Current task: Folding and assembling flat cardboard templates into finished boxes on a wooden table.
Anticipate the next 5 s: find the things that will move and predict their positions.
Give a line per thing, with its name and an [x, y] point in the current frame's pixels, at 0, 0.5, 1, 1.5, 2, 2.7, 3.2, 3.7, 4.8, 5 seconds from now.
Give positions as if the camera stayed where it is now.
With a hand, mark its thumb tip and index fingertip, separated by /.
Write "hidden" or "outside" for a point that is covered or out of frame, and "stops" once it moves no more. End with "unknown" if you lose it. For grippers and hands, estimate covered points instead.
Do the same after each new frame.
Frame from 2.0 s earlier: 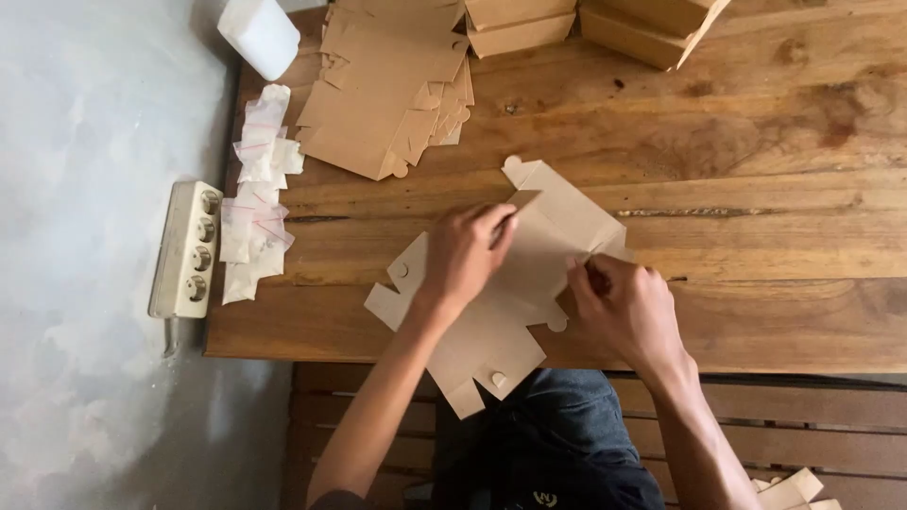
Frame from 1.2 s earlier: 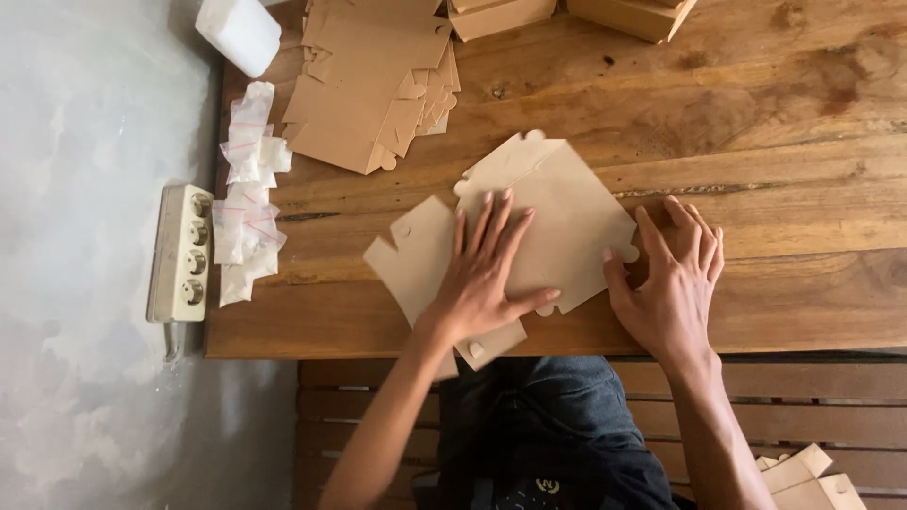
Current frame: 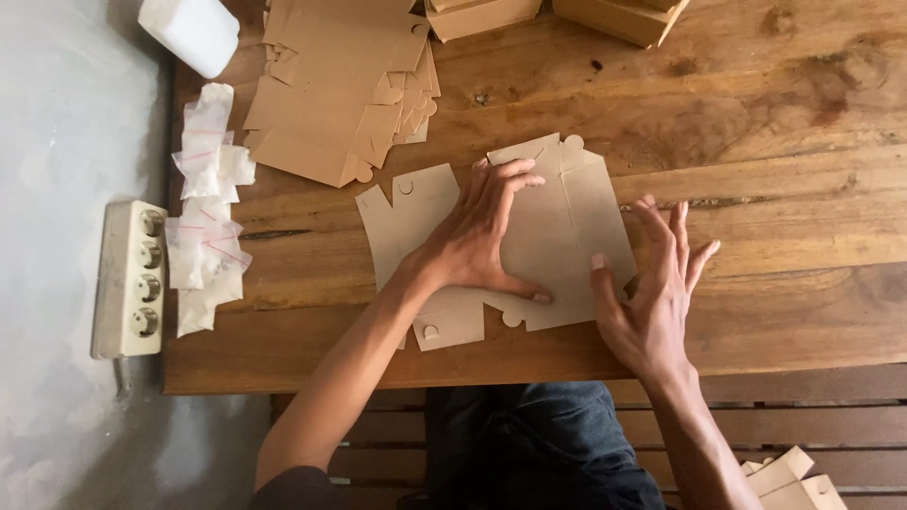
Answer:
left hand: [546, 303]/[541, 181] [546, 298]/[538, 183] [549, 293]/[528, 208] [557, 295]/[533, 212] [558, 301]/[543, 175] stops
right hand: [594, 264]/[634, 207] [576, 261]/[599, 199] [563, 310]/[589, 243] [572, 281]/[592, 266] [558, 207]/[610, 152] [564, 278]/[606, 214] [546, 198]/[585, 137] [552, 201]/[581, 138] [545, 163]/[565, 105] [544, 162]/[565, 105]

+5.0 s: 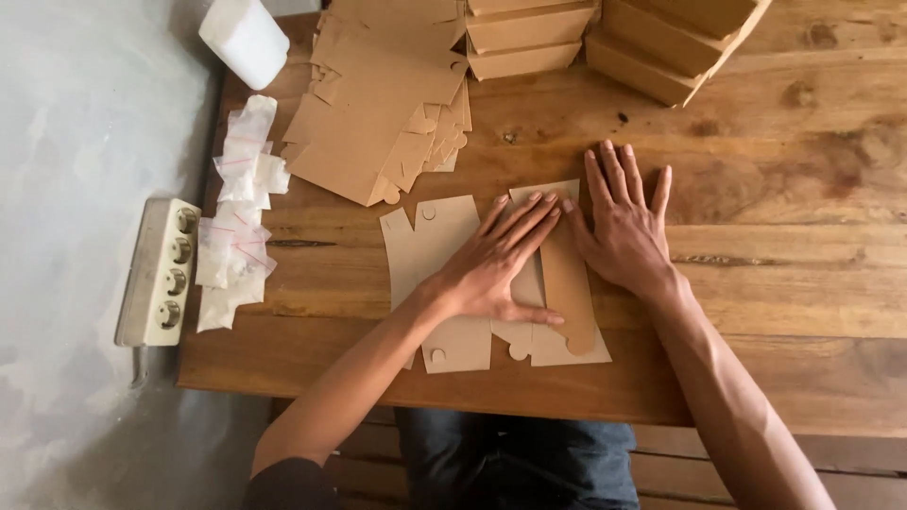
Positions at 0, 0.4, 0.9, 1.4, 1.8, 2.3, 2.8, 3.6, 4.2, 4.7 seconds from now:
left hand: [559, 333]/[557, 216] [557, 332]/[557, 214] [554, 326]/[554, 214] [556, 337]/[553, 221] [560, 338]/[554, 221] [553, 322]/[553, 220] [516, 245]/[515, 172] [431, 206]/[503, 193] [350, 132]/[463, 146] [295, 139]/[392, 109]
right hand: [564, 205]/[590, 153] [564, 232]/[586, 175] [583, 337]/[610, 279] [561, 253]/[588, 196] [560, 218]/[586, 165] [576, 321]/[585, 264] [575, 275]/[548, 244] [641, 255]/[641, 236] [612, 261]/[616, 230] [616, 268]/[614, 254]

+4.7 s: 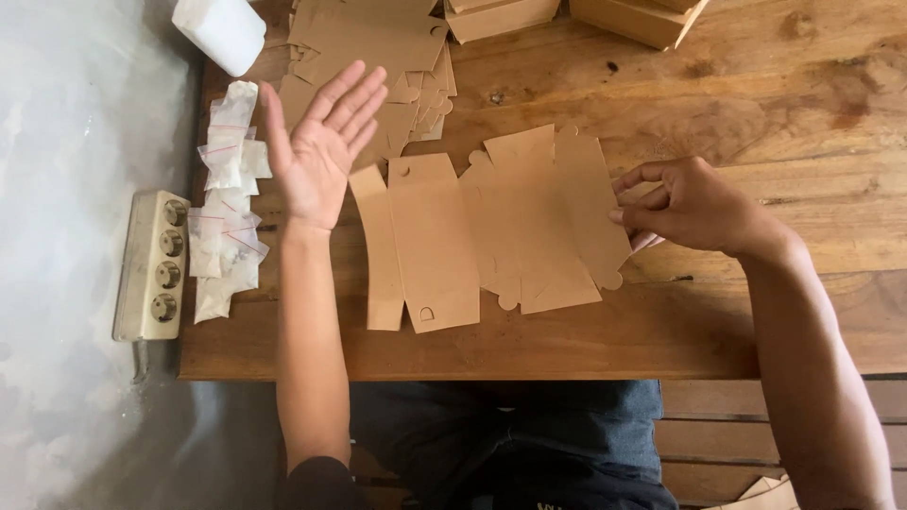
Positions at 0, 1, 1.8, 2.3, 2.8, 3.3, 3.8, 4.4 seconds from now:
left hand: [261, 96]/[363, 63] [556, 293]/[550, 179] [558, 302]/[547, 180] [557, 297]/[546, 181] stops
right hand: [615, 219]/[612, 206] [564, 238]/[566, 190] [552, 192]/[579, 132] [562, 227]/[592, 171] [565, 239]/[586, 178] [568, 204]/[586, 147] [577, 281]/[600, 217] [561, 183]/[583, 129]

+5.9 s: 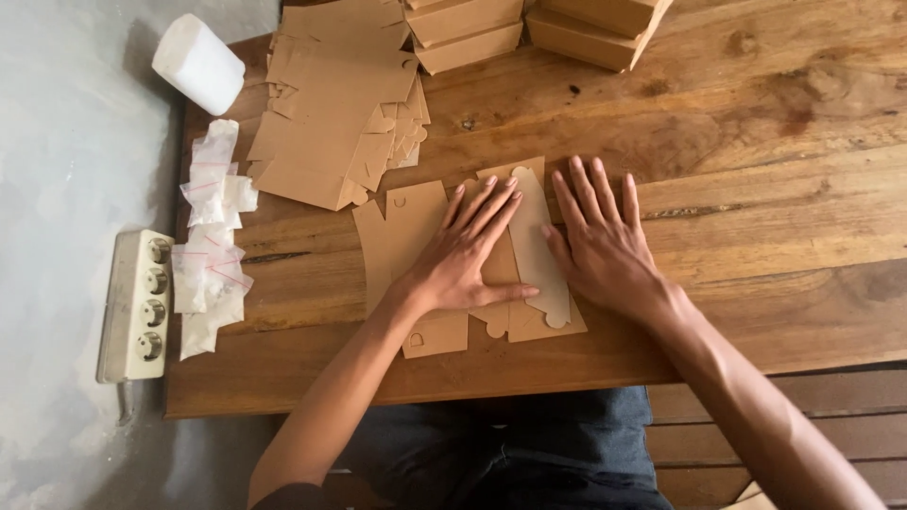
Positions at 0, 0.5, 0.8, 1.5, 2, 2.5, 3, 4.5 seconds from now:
left hand: [538, 305]/[520, 197] [536, 305]/[519, 198] [538, 305]/[519, 198] [536, 306]/[518, 199] [536, 306]/[518, 198] [535, 298]/[521, 195] [535, 305]/[518, 199] [510, 258]/[472, 157]
right hand: [543, 230]/[556, 172] [557, 282]/[574, 222] [548, 258]/[563, 199] [547, 255]/[561, 198] [552, 287]/[567, 218] [535, 186]/[557, 125] [553, 261]/[567, 197] [560, 210]/[547, 211]

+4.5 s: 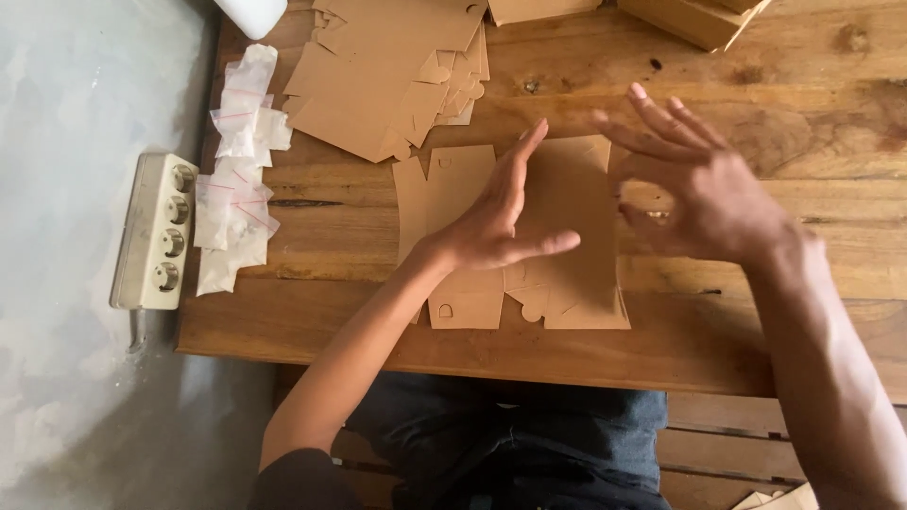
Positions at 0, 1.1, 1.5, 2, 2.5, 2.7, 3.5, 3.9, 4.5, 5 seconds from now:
flat cardboard box template: [506, 235] [561, 84] [548, 113] [560, 153] [583, 200] [597, 206] [550, 217] stops
left hand: [570, 243]/[542, 126] [361, 117]/[449, 122] [439, 141]/[438, 103] [451, 215]/[457, 156] [466, 143]/[461, 117] [499, 156]/[485, 108] [599, 289]/[598, 201] [593, 313]/[597, 203] [591, 303]/[599, 204] [584, 308]/[597, 206]
right hand: [628, 198]/[615, 197] [713, 105]/[717, 109] [660, 155]/[675, 102] [682, 143]/[698, 91] [642, 301]/[721, 229] [637, 325]/[690, 261] [617, 332]/[608, 308] [615, 326]/[654, 270] [602, 285]/[669, 218] [616, 333]/[684, 264]

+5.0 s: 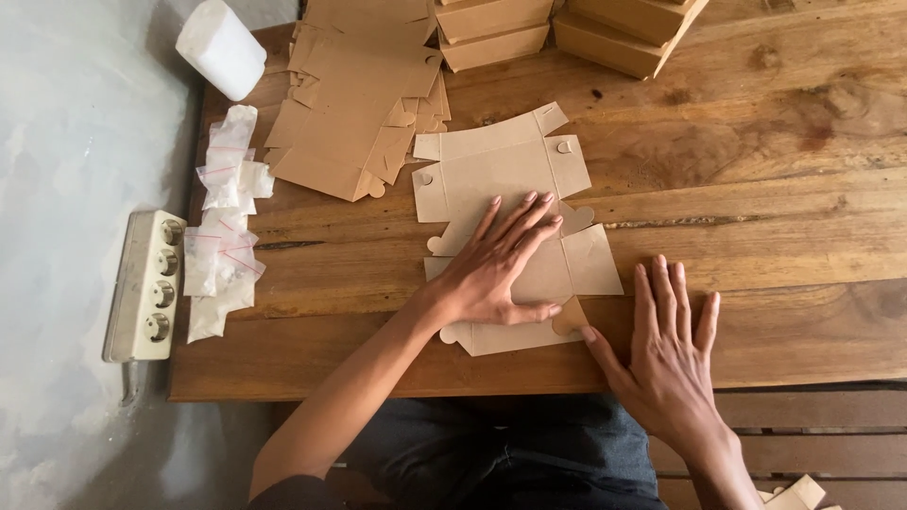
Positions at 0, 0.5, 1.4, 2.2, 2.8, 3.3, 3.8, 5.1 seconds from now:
right hand: [588, 334]/[641, 264] [562, 285]/[614, 215] [555, 278]/[606, 203] [600, 344]/[638, 276] [549, 278]/[611, 205] [590, 340]/[639, 267] [572, 301]/[620, 227] [568, 284]/[611, 212]

